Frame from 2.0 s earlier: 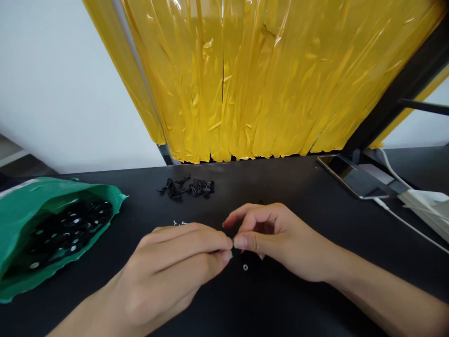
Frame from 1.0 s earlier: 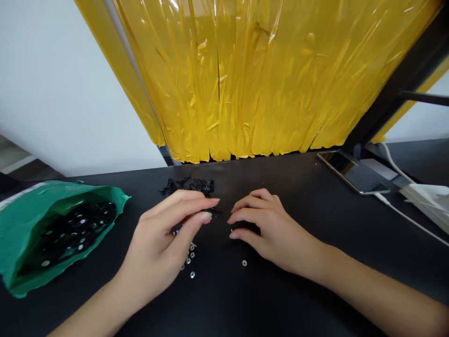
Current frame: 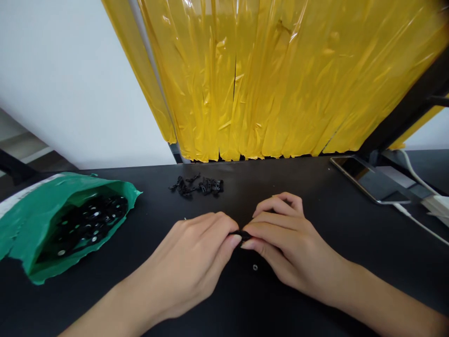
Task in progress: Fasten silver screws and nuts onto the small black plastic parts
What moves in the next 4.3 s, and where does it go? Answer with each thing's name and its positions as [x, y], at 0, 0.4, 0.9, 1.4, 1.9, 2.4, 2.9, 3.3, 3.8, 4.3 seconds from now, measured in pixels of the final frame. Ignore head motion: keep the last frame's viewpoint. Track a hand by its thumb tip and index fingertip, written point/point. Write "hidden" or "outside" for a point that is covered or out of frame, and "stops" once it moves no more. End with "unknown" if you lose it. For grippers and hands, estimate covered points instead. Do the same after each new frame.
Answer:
small black plastic part: [243, 236] [238, 236] [241, 239] [240, 236] [241, 238] [242, 234] [242, 239] [237, 239] [235, 239] [233, 237]
silver nut: [255, 268] [255, 268] [254, 256] [252, 242] [244, 238] [244, 239] [243, 240] [243, 242] [242, 241] [239, 238]
left hand: [235, 233]/[234, 247] [235, 226]/[223, 253] [234, 227]/[219, 258] [233, 229]/[224, 256] [234, 234]/[225, 260] [236, 236]/[230, 261] [236, 232]/[230, 261] [236, 241]/[227, 262] [235, 243]/[223, 261] [233, 239]/[220, 256]
right hand: [245, 241]/[247, 245] [250, 272]/[253, 262] [259, 263]/[257, 272] [248, 247]/[254, 251] [243, 238]/[243, 244] [243, 242]/[237, 235] [241, 242]/[228, 233] [241, 247]/[233, 232] [239, 245]/[237, 236] [243, 236]/[235, 225]

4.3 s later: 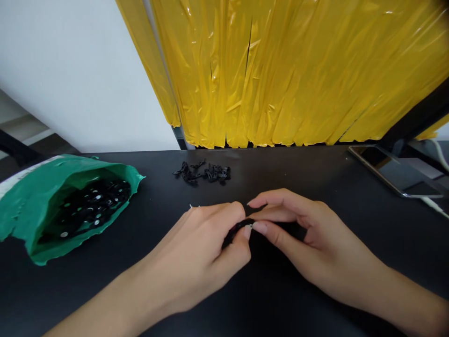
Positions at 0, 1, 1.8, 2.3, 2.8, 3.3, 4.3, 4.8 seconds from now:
small black plastic part: [243, 225] [223, 206] [206, 188] [223, 196] [216, 202] [229, 225] [256, 223] [256, 219]
silver nut: [250, 227] [232, 207] [214, 190] [223, 196] [222, 190] [236, 210] [249, 225] [255, 224]
silver screw: hidden [246, 219] [241, 211] [237, 205] [238, 200] [249, 223] [264, 215] hidden
left hand: [242, 227]/[229, 245] [229, 205]/[212, 228] [211, 188]/[196, 207] [224, 193]/[210, 217] [225, 189]/[215, 227] [238, 204]/[223, 255] [253, 225]/[253, 259] [254, 218]/[251, 252]
right hand: [254, 224]/[246, 212] [252, 213]/[250, 217] [255, 198]/[249, 208] [240, 207]/[240, 210] [246, 204]/[241, 202] [269, 225]/[252, 235] [260, 229]/[260, 221] [256, 223]/[254, 216]

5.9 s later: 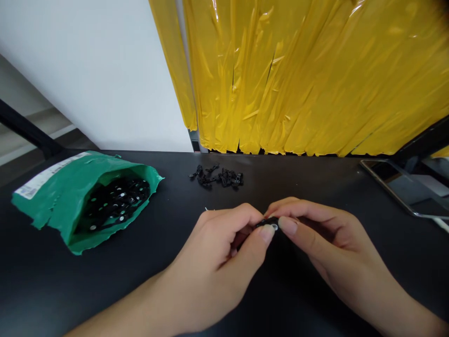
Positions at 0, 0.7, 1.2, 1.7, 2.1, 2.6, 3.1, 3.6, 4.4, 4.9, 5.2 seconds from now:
small black plastic part: [269, 223] [264, 223] [263, 217] [269, 212] [275, 220] [296, 251] [281, 229] [278, 228] [273, 222] [283, 227] [282, 234]
silver nut: [274, 227] [271, 226] [269, 221] [270, 216] [273, 224] [291, 254] hidden hidden hidden hidden hidden
left hand: [273, 228]/[265, 256] [269, 223]/[261, 255] [267, 219]/[258, 244] [260, 220]/[273, 221] [261, 226]/[275, 230] [281, 256]/[295, 261] [275, 233]/[297, 237] [267, 234]/[278, 230] [263, 236]/[266, 238] [262, 239]/[277, 231] [268, 238]/[274, 237]
right hand: [278, 223]/[272, 219] [269, 225]/[268, 225] [271, 221]/[269, 216] [271, 215]/[266, 215] [283, 218]/[271, 223] [292, 247]/[291, 246] [281, 230]/[286, 215] [281, 232]/[276, 216] [274, 231]/[272, 230] [287, 232]/[277, 229] [287, 233]/[276, 226]

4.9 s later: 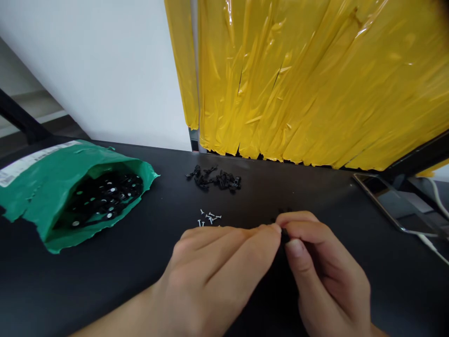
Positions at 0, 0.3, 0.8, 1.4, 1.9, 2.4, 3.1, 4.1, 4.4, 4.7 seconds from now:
small black plastic part: [284, 236] [283, 243] [269, 227] [282, 238] [280, 240] [278, 245] [277, 234] [277, 234] [275, 232] [273, 230]
silver nut: hidden hidden hidden hidden [283, 241] [284, 248] [278, 238] [267, 248] [263, 251] [263, 251]
silver screw: hidden hidden [275, 230] [288, 239] hidden hidden hidden hidden hidden hidden
left hand: [263, 247]/[279, 239] [269, 246]/[275, 245] [257, 232]/[263, 244] [268, 245]/[283, 242] [271, 243]/[294, 238] [275, 247]/[290, 234] [268, 239]/[280, 235] [264, 234]/[271, 237] [258, 230]/[269, 231] [257, 228]/[273, 231]
right hand: [287, 240]/[279, 238] [288, 242]/[278, 235] [273, 237]/[272, 238] [286, 243]/[277, 242] [279, 236]/[272, 233] [280, 241]/[275, 239] [280, 244]/[272, 230] [284, 238]/[273, 222] [280, 249]/[269, 222] [283, 236]/[263, 218]

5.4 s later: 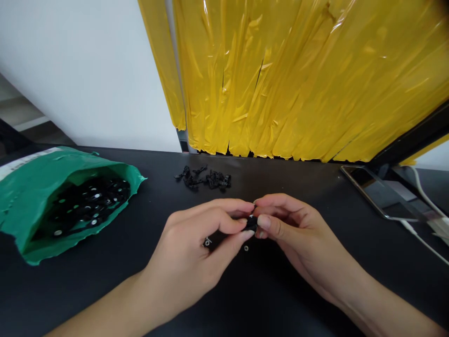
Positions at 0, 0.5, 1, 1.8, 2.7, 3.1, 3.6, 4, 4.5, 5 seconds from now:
small black plastic part: [250, 224] [242, 211] [243, 213] [245, 214] [247, 219] stops
silver nut: [246, 248] [246, 248] [246, 248] hidden hidden hidden [250, 221] stops
left hand: [245, 229]/[245, 240] [247, 212]/[234, 218] [247, 213]/[235, 219] [249, 215]/[236, 221] [258, 225]/[249, 227] [256, 228]/[250, 228] [255, 225]/[245, 225] [257, 235]/[248, 231] [255, 229]/[246, 229] [254, 234]/[244, 233]
right hand: [256, 226]/[255, 208] [253, 240]/[252, 241] [253, 257]/[249, 251] [260, 248]/[256, 254] [257, 221]/[254, 223] [253, 222]/[248, 223] [252, 221]/[241, 216] [251, 224]/[242, 218] [253, 226]/[241, 219] [250, 228]/[239, 215]

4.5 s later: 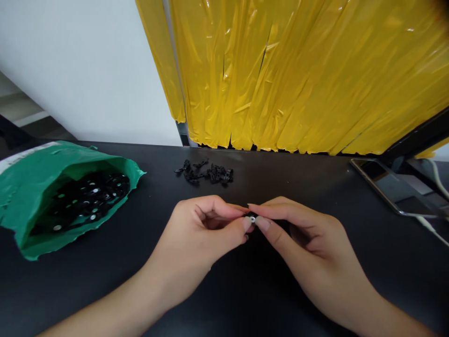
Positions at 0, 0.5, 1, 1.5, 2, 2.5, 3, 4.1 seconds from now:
small black plastic part: [250, 217] [250, 216] [248, 219] [253, 214] [258, 229] [257, 228] [252, 218] [249, 219]
left hand: [259, 225]/[248, 225] [257, 230]/[247, 229] [256, 230]/[250, 229] [254, 213]/[243, 213] [258, 225]/[245, 218] [263, 223]/[244, 218] [265, 230]/[239, 218] [263, 234]/[237, 220]
right hand: [256, 222]/[243, 214] [253, 224]/[241, 210] [253, 223]/[241, 216] [257, 226]/[247, 207] [258, 230]/[245, 222] [261, 228]/[247, 226] [254, 223]/[239, 209] [256, 224]/[239, 212]

